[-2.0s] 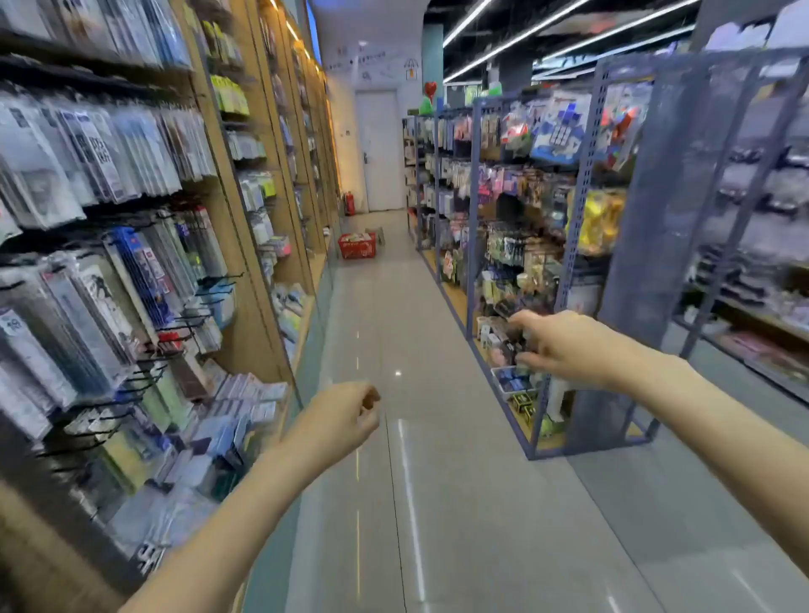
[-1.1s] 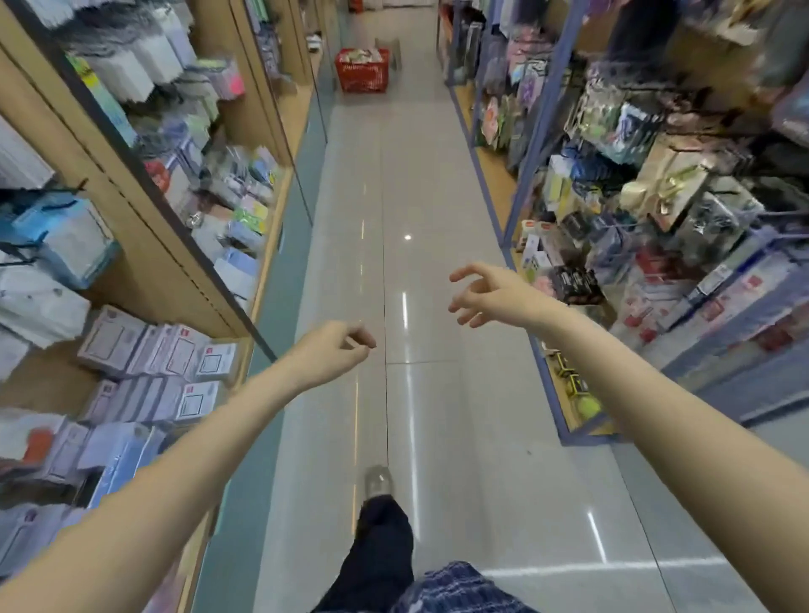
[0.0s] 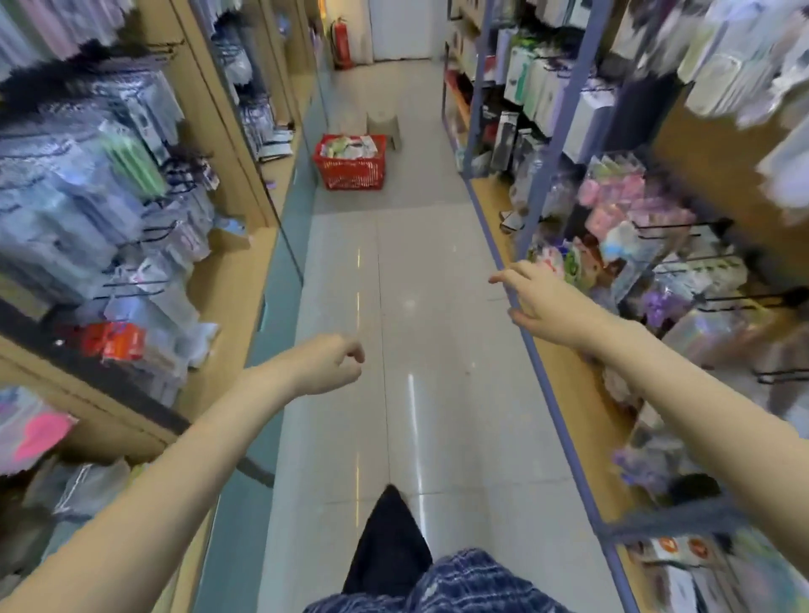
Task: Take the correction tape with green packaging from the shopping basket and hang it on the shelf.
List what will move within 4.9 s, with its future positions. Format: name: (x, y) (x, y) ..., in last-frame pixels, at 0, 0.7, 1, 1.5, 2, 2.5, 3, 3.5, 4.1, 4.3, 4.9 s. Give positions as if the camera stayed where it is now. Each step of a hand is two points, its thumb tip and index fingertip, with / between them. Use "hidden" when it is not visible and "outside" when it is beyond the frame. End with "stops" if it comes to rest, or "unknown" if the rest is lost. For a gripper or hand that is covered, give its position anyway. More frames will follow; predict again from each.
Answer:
left hand: (359, 363)/(363, 357) (375, 92)/(378, 96) (381, 68)/(383, 73) (386, 26)/(387, 31) (372, 6)/(372, 11) outside outside (286, 8)/(285, 11) (328, 110)/(324, 115) (343, 126)/(341, 130) (340, 142)/(343, 148)
right hand: (509, 305)/(493, 275) (435, 53)/(436, 51) (426, 33)/(425, 30) (419, 0)/outside outside outside outside (291, 4)/(288, 4) (314, 92)/(305, 91) (323, 103)/(314, 103) (325, 137)/(328, 142)

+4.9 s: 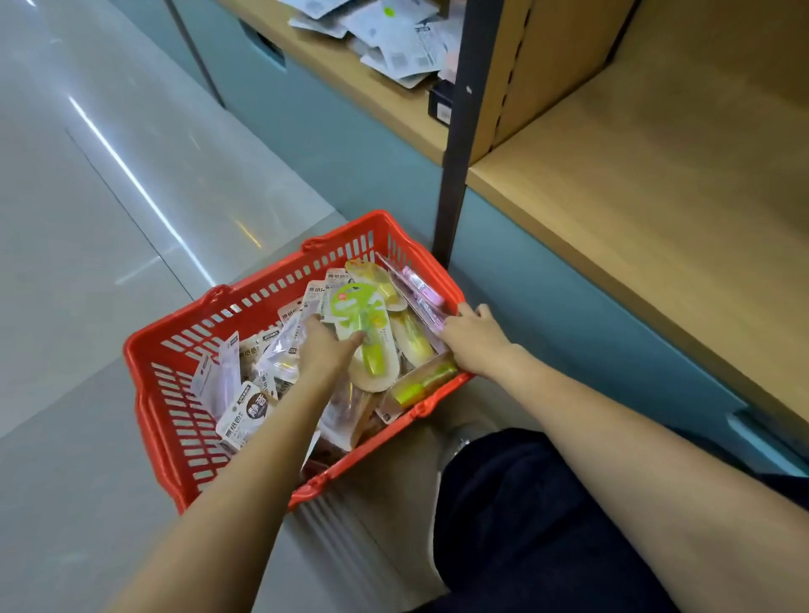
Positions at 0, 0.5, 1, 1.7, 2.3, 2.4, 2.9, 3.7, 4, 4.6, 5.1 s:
green correction tape pack: (420, 384) (404, 321) (469, 300) (515, 300) hidden hidden hidden hidden hidden hidden hidden
green correction tape pack: (365, 335) (357, 301) (442, 289) (477, 288) hidden hidden hidden hidden hidden hidden hidden
left hand: (361, 335)/(328, 322) (333, 303)/(342, 299) (428, 291)/(438, 290) (376, 303)/(366, 302) outside unknown
right hand: (463, 337)/(447, 339) (421, 295)/(422, 282) (463, 258)/(468, 245) (485, 273)/(490, 263) unknown

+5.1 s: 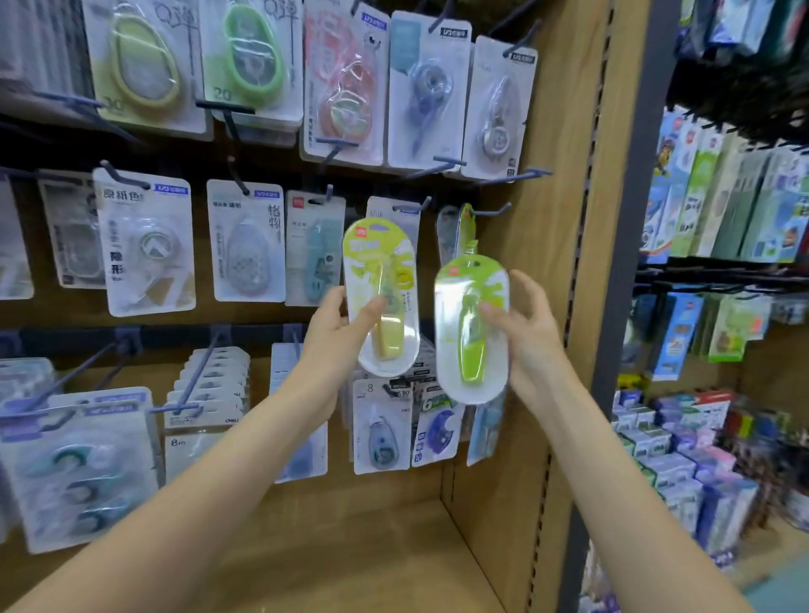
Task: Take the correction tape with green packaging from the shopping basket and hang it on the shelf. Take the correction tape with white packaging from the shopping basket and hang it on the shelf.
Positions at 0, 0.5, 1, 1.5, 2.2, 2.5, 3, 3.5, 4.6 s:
green correction tape pack: (471, 329) (513, 263) (472, 255) (464, 258) (453, 263) stops
yellow-green correction tape pack: (382, 297) (380, 308) (393, 305) (496, 266) (465, 264) stops
left hand: (381, 295)/(376, 288) (378, 301)/(373, 293) (394, 301)/(390, 291) (461, 321)/(475, 286) (355, 325)/(369, 305) (24, 512)/(70, 478) unknown
right hand: (476, 309)/(507, 271) (529, 246)/(521, 223) (475, 266)/(475, 242) (511, 245)/(525, 223) (482, 278)/(478, 257) (202, 448)/(180, 419) outside outside unknown

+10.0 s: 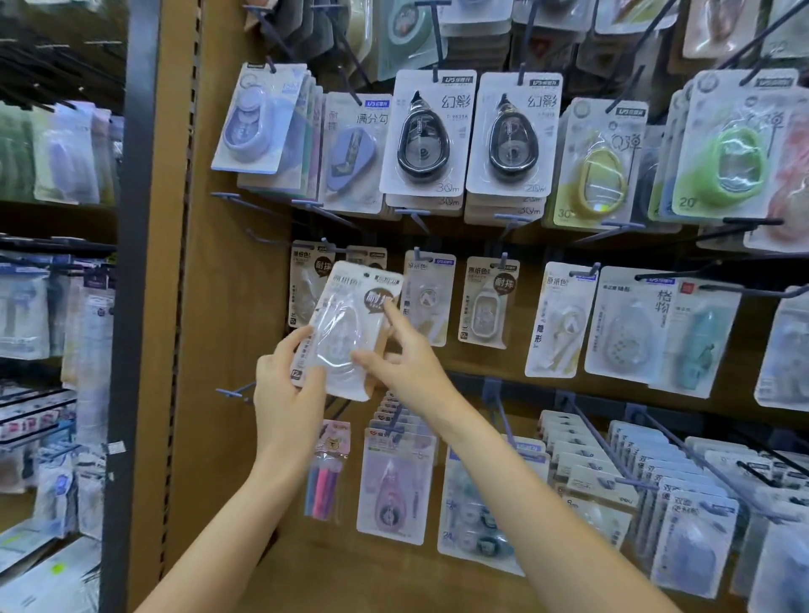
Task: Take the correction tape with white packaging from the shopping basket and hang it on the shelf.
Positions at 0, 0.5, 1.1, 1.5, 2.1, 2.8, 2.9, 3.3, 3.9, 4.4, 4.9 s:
white and brown correction tape pack: (345, 330) (302, 290) (289, 299) (305, 292) (299, 295) (317, 303) (324, 302) (353, 296) (337, 309) stops
left hand: (312, 359)/(312, 315) (264, 361)/(263, 311) (232, 376)/(253, 330) (243, 368)/(266, 324) (247, 366)/(271, 332) (248, 362)/(276, 337) (256, 380)/(278, 353) (242, 383)/(261, 366) (107, 583)/(141, 542) outside outside
right hand: (352, 351)/(385, 290) (299, 327)/(335, 256) (289, 335)/(323, 271) (306, 327)/(338, 263) (289, 327)/(326, 262) (308, 327)/(350, 275) (316, 324)/(357, 274) (356, 329)/(370, 304) (232, 558)/(207, 537) outside outside

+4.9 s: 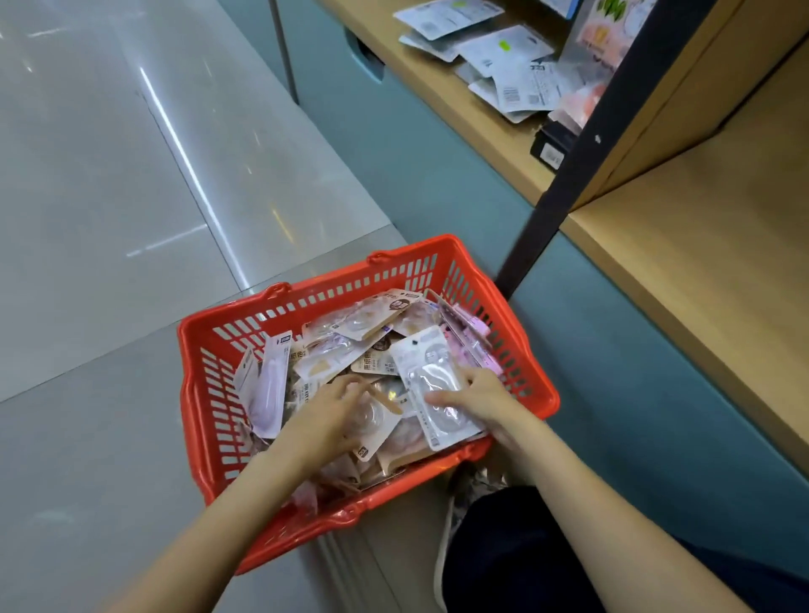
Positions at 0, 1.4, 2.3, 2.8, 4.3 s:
white and brown correction tape pack: (434, 387) (437, 375) (519, 294) hidden hidden
left hand: (361, 436)/(373, 380) (365, 418)/(332, 362) (450, 203)/(454, 211) unknown
right hand: (424, 401)/(436, 386) (430, 379)/(437, 368) (510, 278)/(486, 270) unknown

